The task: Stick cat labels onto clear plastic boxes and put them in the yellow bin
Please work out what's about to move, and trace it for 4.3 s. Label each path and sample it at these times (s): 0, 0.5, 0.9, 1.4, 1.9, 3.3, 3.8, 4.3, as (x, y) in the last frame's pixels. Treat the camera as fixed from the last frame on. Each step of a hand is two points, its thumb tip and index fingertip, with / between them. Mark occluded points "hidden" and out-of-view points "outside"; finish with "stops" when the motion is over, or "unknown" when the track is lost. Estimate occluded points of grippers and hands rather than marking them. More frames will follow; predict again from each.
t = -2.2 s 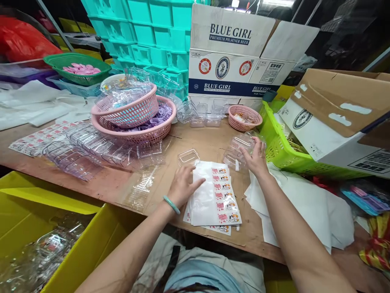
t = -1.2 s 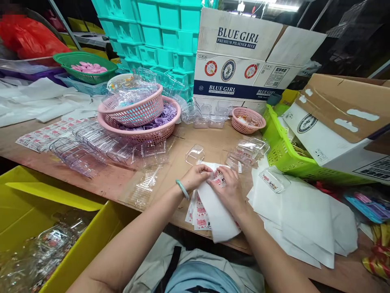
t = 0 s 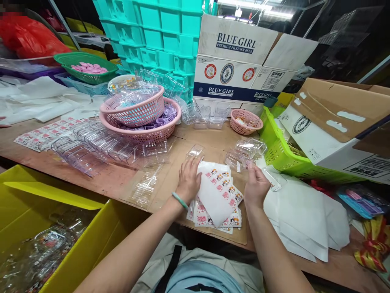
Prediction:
cat label sheet: (218, 196) (214, 186) (214, 186) (214, 186) (214, 186) (214, 186) (214, 186) (230, 175)
clear plastic box: (196, 154) (196, 154) (207, 145) (210, 179) (212, 184) (213, 183) (274, 193) (279, 196)
cat label: (245, 164) (213, 170) (240, 149) (221, 165) (219, 169) (213, 184) (271, 196) (277, 201)
left hand: (205, 174)/(205, 161) (210, 170)/(211, 171) (209, 151)/(202, 139) (216, 180)/(215, 176) (208, 180)/(208, 176) (209, 184)/(206, 176) (222, 196)/(224, 182) (219, 204)/(216, 204)
right hand: (248, 165)/(245, 160) (221, 168)/(219, 169) (223, 162)/(240, 147) (218, 180)/(221, 166) (220, 181)/(219, 169) (227, 181)/(245, 169) (273, 200)/(288, 186) (242, 177)/(245, 170)

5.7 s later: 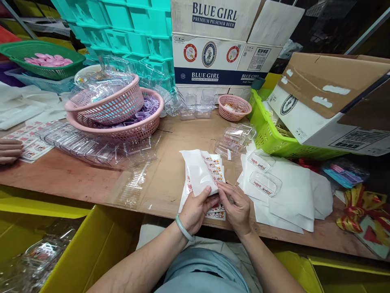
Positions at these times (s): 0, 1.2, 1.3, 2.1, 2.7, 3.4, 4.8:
clear plastic box: hidden hidden hidden (182, 147) (159, 174) (195, 182) (202, 176)
clear plastic box: hidden hidden hidden (191, 145) (179, 146) (188, 146) (188, 146)
cat label: hidden hidden hidden hidden (175, 122) (197, 178) (206, 177)
left hand: (212, 186)/(214, 180) (198, 194)/(201, 185) (193, 183)/(194, 183) (181, 153)/(179, 144) (159, 169)/(160, 147) (193, 174)/(196, 170) (199, 179)/(197, 168)
right hand: (219, 192)/(217, 187) (204, 112)/(202, 96) (203, 109)/(199, 94) (190, 153)/(199, 125) (180, 145)/(183, 120) (208, 177)/(207, 175) (205, 179)/(220, 162)

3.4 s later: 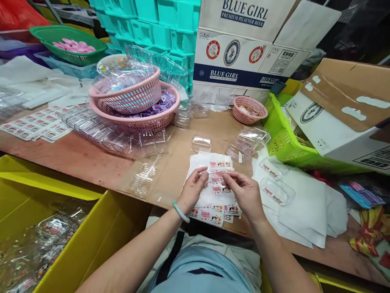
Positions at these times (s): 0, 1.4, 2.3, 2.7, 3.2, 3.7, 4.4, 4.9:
cat label sheet: (213, 182) (213, 182) (213, 182) (213, 182) (213, 182) (213, 182) (224, 176) (211, 175)
clear plastic box: (214, 181) (220, 176) (221, 185) (222, 186) (222, 189) (258, 186) (302, 182) (302, 182)
cat label: (220, 177) (224, 177) (221, 186) (223, 187) (223, 189) (256, 187) (296, 185) (296, 185)
left hand: (208, 173)/(208, 168) (213, 178)/(210, 167) (213, 190)/(212, 172) (215, 197)/(213, 174) (212, 192)/(213, 177) (205, 179)/(202, 169) (214, 188)/(201, 164) (219, 183)/(219, 176)
right hand: (224, 177)/(221, 175) (219, 179)/(234, 163) (228, 181)/(227, 176) (229, 181)/(229, 179) (238, 177)/(228, 181) unknown

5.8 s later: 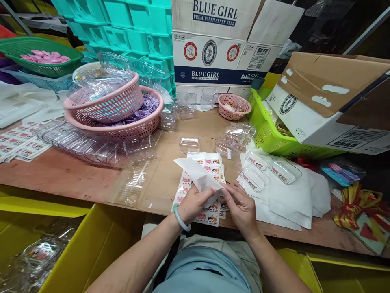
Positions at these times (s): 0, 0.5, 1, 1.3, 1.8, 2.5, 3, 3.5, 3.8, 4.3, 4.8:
clear plastic box: (190, 145) (190, 145) (190, 145) (189, 144) (204, 159) (201, 178) (198, 180) (200, 185) (198, 185) (198, 185) (210, 188)
cat label: hidden (266, 169) (205, 176) (230, 157) (232, 130) (207, 163) (204, 166) (201, 184) (199, 185) (198, 185) (211, 189)
left hand: (217, 188)/(221, 186) (200, 192)/(198, 184) (200, 178)/(204, 180) (203, 149)/(190, 136) (198, 162)/(204, 149) (198, 178)/(197, 173) (193, 180)/(193, 172) (192, 183)/(196, 174) (192, 184)/(197, 174) (193, 184)/(197, 174) (204, 190)/(203, 175)
right hand: (223, 193)/(220, 186) (274, 170)/(268, 168) (203, 184)/(208, 167) (230, 156)/(229, 157) (216, 156)/(236, 133) (207, 182)/(210, 164) (204, 176)/(204, 165) (206, 179)/(208, 180) (203, 180)/(206, 182) (202, 180)/(204, 183) (213, 186)/(227, 163)

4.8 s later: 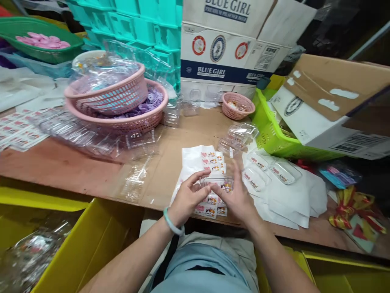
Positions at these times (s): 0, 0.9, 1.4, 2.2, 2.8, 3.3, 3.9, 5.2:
cat label sheet: (202, 167) (203, 177) (205, 178) (211, 171) (215, 180) (208, 174) stops
clear plastic box: (216, 186) (283, 195) stops
clear plastic box with label: (243, 132) (243, 132) (243, 132) (243, 132) (243, 132) (241, 133) (244, 123) hidden
cat label: (218, 187) (279, 201) stops
left hand: (211, 188)/(209, 173) (201, 157)/(196, 148) (206, 168)/(209, 164) (215, 166)/(219, 167) (212, 187)/(211, 183) (210, 174)/(212, 165) (225, 142)/(220, 132) (187, 131)/(192, 136)
right hand: (219, 184)/(232, 162) (221, 169)/(229, 154) (209, 168)/(212, 163) (214, 176)/(218, 163) (233, 153)/(230, 139) (249, 125)/(261, 109) (253, 115)/(255, 113) (209, 105)/(205, 90)

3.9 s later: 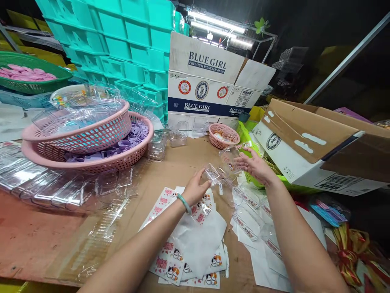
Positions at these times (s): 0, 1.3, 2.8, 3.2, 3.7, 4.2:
clear plastic box: hidden (188, 130) hidden (182, 215) (175, 201) (182, 221)
clear plastic box: hidden (181, 133) (179, 163) stops
cat label: hidden hidden (208, 211) (188, 222) (198, 191) (193, 209)
left hand: (213, 182)/(208, 168) (171, 174)/(177, 176) unknown
right hand: (240, 154)/(242, 149) (197, 138)/(193, 124) (210, 216)/(209, 217) (213, 215)/(217, 194) (198, 186)/(198, 181) (198, 219)/(191, 216)

